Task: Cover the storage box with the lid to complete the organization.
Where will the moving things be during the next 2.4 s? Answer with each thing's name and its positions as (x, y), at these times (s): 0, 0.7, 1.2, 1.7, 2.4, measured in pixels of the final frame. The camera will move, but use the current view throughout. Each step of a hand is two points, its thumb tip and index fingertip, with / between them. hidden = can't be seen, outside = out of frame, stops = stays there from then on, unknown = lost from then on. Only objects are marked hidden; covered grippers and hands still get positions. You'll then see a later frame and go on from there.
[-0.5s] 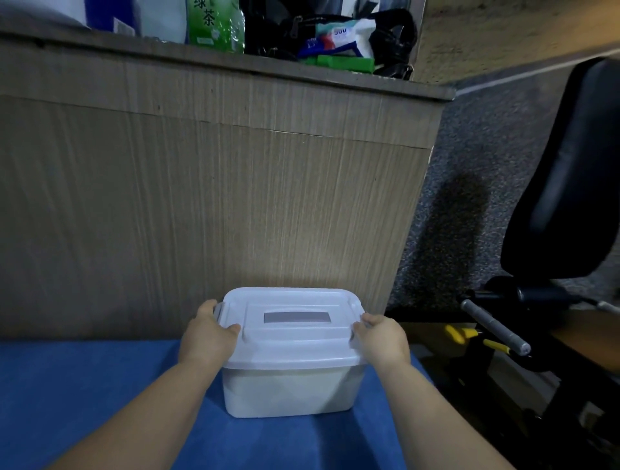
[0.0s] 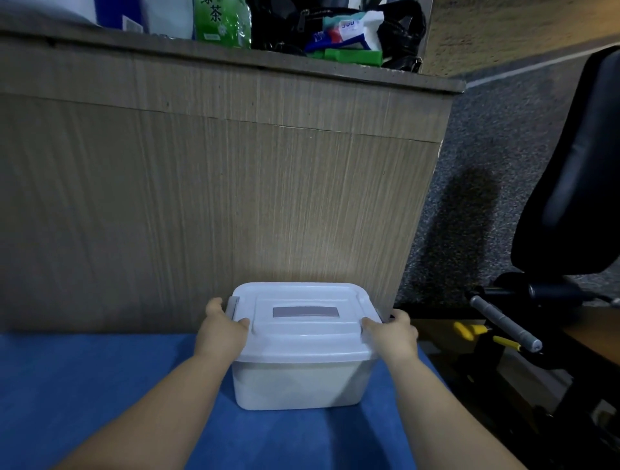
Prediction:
white plastic storage box lid: (304, 320) (304, 320) (305, 323) (348, 320) (355, 323)
left hand: (245, 318)/(220, 297) (245, 318)/(229, 300) (251, 321)/(235, 296) (306, 317)/(288, 297) (348, 307)/(341, 285)
right hand: (365, 320)/(385, 314) (367, 322)/(370, 327) (372, 325)/(380, 314) (414, 323)/(422, 316) (378, 303)/(374, 286)

